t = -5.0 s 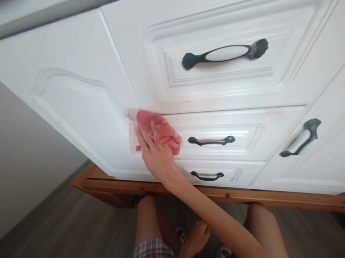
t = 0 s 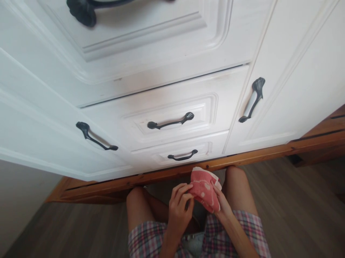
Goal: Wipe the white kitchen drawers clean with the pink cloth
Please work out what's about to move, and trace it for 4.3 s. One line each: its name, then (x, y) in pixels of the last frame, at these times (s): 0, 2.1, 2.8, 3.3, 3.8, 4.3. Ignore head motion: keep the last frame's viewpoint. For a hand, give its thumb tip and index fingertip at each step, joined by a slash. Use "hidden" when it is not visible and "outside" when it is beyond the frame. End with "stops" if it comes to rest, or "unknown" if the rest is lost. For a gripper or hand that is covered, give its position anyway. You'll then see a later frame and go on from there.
pink and white cloth: (205, 188) (193, 195) (192, 193) (191, 201) (192, 211) (195, 200)
left hand: (190, 197)/(194, 199) (179, 181)/(175, 176) (192, 195)/(193, 194) (188, 193)/(189, 192) (183, 185)/(186, 191) (191, 195)/(188, 196)

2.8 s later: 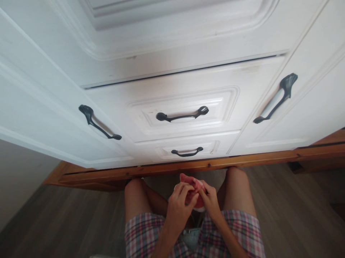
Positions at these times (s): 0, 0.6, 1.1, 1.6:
pink and white cloth: (194, 191) (191, 197) (191, 208) (196, 197)
left hand: (193, 192)/(194, 192) (189, 190)/(190, 189) (184, 181)/(186, 187) (192, 192)/(189, 192)
right hand: (196, 187)/(192, 186) (193, 189)/(190, 191) (192, 192)/(187, 189) (200, 188)/(194, 184)

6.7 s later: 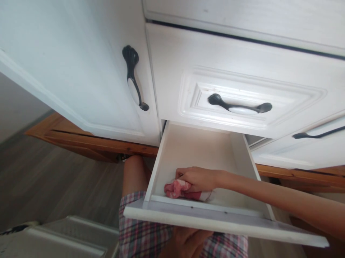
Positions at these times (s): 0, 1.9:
pink and white cloth: (184, 190) (218, 194)
right hand: (182, 193)/(180, 191) (232, 201)/(214, 201)

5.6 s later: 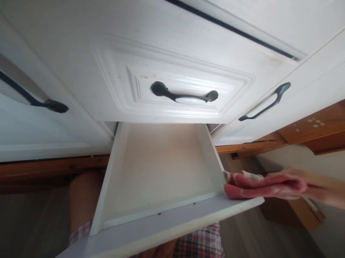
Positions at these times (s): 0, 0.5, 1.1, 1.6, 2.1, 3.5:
pink and white cloth: hidden hidden (204, 183) (234, 160) (222, 133) (155, 151)
white drawer with black handle: hidden (171, 171) (167, 141) stops

